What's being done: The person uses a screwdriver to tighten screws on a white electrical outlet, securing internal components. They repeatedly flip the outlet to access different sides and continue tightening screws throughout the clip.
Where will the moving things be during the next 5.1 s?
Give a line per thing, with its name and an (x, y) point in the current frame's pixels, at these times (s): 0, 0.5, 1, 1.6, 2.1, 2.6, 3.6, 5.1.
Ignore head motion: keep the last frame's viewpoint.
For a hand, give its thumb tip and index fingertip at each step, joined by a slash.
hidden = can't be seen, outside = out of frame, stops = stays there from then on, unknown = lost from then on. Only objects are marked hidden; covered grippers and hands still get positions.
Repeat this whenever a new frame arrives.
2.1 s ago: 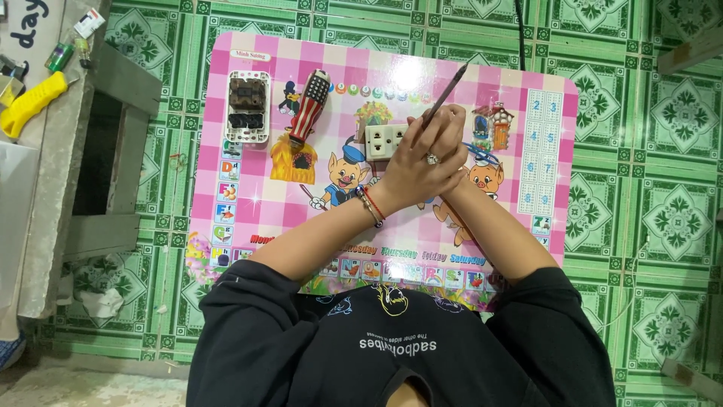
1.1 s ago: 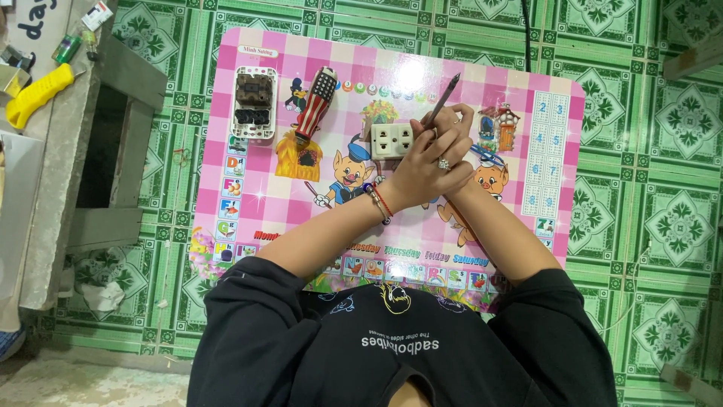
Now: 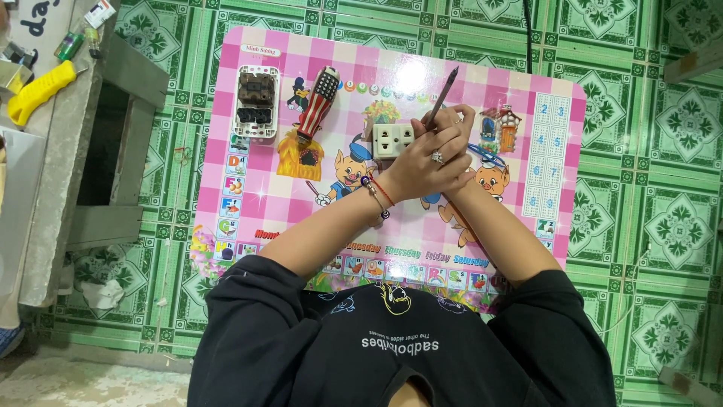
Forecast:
left hand: (476, 167)/(464, 158) (473, 165)/(459, 151) (471, 170)/(460, 148) (473, 161)/(461, 144) (466, 167)/(458, 162) (466, 155)/(461, 153) (436, 115)/(438, 112) (437, 119)/(442, 117)
right hand: (403, 117)/(419, 123) (405, 120)/(420, 126) (405, 119)/(419, 126) (404, 120)/(421, 137) (407, 117)/(421, 131) (407, 115)/(419, 127) (423, 120)/(420, 120) (421, 119)/(419, 118)

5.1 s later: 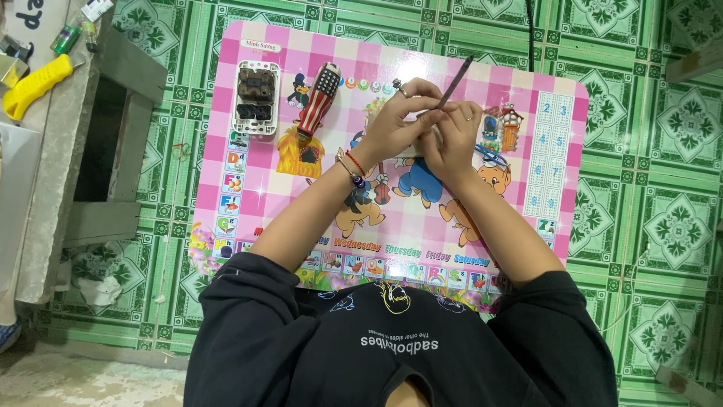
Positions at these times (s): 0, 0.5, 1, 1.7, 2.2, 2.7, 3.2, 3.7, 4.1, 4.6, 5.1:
thin metal screwdriver shaft: (453, 87) (448, 88) (449, 86) (460, 95) (457, 97) (444, 97) (452, 98) (454, 96) (459, 102) (483, 89) (503, 74)
left hand: (441, 115)/(445, 113) (441, 116)/(444, 115) (439, 112)/(438, 113) (439, 115)/(448, 119) (436, 111)/(448, 118) (435, 109)/(443, 121) (439, 114)/(446, 119) (444, 121)/(447, 113) (444, 123)/(447, 115) (422, 94)/(440, 95) (419, 92)/(439, 95)
right hand: (425, 116)/(422, 115) (430, 117)/(426, 117) (427, 117)/(426, 119) (427, 117)/(424, 122) (420, 126)/(424, 127) (427, 123)/(419, 121) (429, 125)/(422, 123) (424, 124)/(425, 120) (426, 124)/(425, 113) (449, 113)/(439, 110) (482, 92)/(472, 92)

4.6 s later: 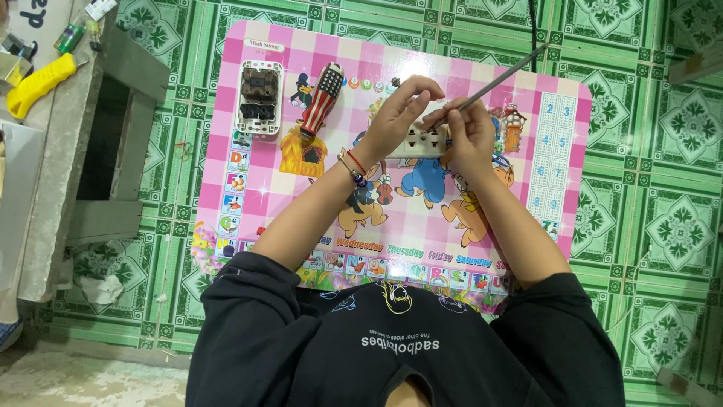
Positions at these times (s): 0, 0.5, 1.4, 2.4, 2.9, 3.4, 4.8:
thin metal screwdriver shaft: (486, 88) (506, 74) (505, 61) (493, 56) (492, 54) (498, 49) (513, 69)
white three-socket outlet cover: (416, 141) (416, 141) (416, 141) (416, 134) (387, 89) (370, 85) (370, 85)
left hand: (425, 93)/(443, 94) (422, 91)/(441, 94) (421, 92)/(442, 92) (431, 154)/(416, 117) (414, 99)/(377, 68) (318, 22)/outside (205, 170)/(204, 196)
right hand: (451, 112)/(441, 109) (485, 91)/(475, 92) (480, 86)/(471, 87) (472, 87)/(462, 89) (465, 85)/(461, 84) (471, 72)/(463, 70) (495, 80)/(480, 76)

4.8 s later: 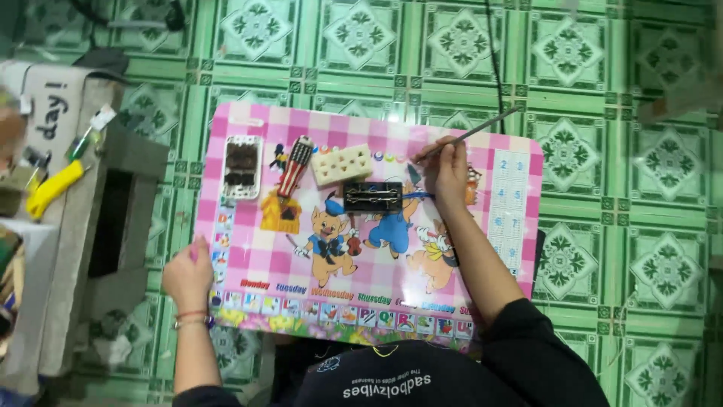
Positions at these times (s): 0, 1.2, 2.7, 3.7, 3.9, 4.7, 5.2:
thin metal screwdriver shaft: (468, 133) (463, 121) (448, 171) (434, 173) (440, 183) (419, 151) (421, 163)
left hand: (202, 237)/(203, 258) (196, 248)/(203, 270) (385, 212)/(385, 207) (392, 225)/(387, 204) (386, 216)/(385, 213) (406, 242)/(405, 236) (415, 268)/(412, 254)
right hand: (452, 144)/(440, 140) (450, 133)/(440, 131) (424, 184)/(415, 184) (407, 195)/(405, 195) (411, 193)/(407, 196) (408, 193)/(405, 192) (390, 220)/(394, 217)

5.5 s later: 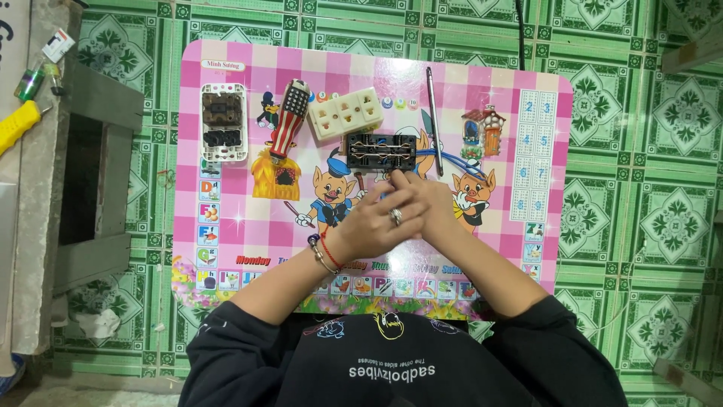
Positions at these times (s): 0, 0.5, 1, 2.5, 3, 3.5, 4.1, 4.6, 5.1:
thin metal screwdriver shaft: (434, 121) (434, 121) (434, 121) (434, 121) (434, 121) (434, 121) (434, 121) (424, 115) (500, 117)
left hand: (427, 239)/(423, 220) (434, 236)/(433, 222) (428, 226)/(426, 217) (334, 161)/(339, 150) (337, 159)/(341, 151) (333, 163)/(340, 154) (332, 169)/(343, 162) (330, 171)/(340, 164) (331, 166)/(337, 163)

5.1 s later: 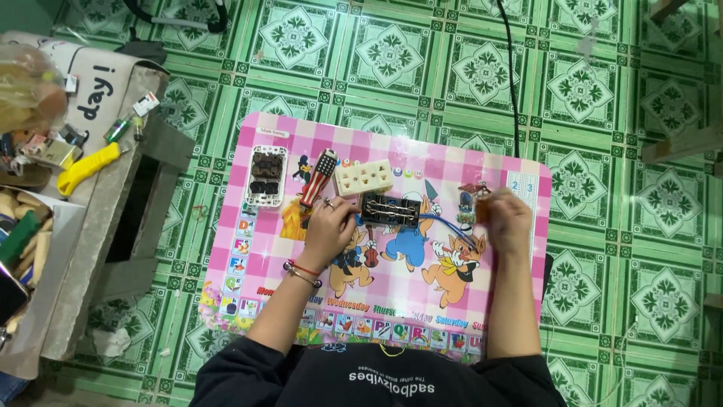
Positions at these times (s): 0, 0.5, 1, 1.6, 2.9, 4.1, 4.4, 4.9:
thin metal screwdriver shaft: (498, 188) (561, 190) (555, 184) (555, 188) (614, 238) (483, 224) (364, 221) (400, 208)
white three-socket outlet cover: (364, 176) (368, 171) (404, 204) (392, 206) (376, 207) stops
left hand: (353, 216)/(359, 214) (355, 196)/(366, 173) (383, 221)/(403, 191) (380, 222)/(388, 200) (179, 87)/(187, 78) (214, 232)/(215, 248) (216, 235)/(213, 245) (217, 233)/(204, 226)
right hand: (491, 202)/(492, 209) (561, 185)/(556, 183) (555, 185)/(550, 179) (552, 186)/(547, 181) (611, 231)/(602, 225) (485, 191)/(467, 182) (360, 214)/(368, 212) (406, 195)/(407, 201)

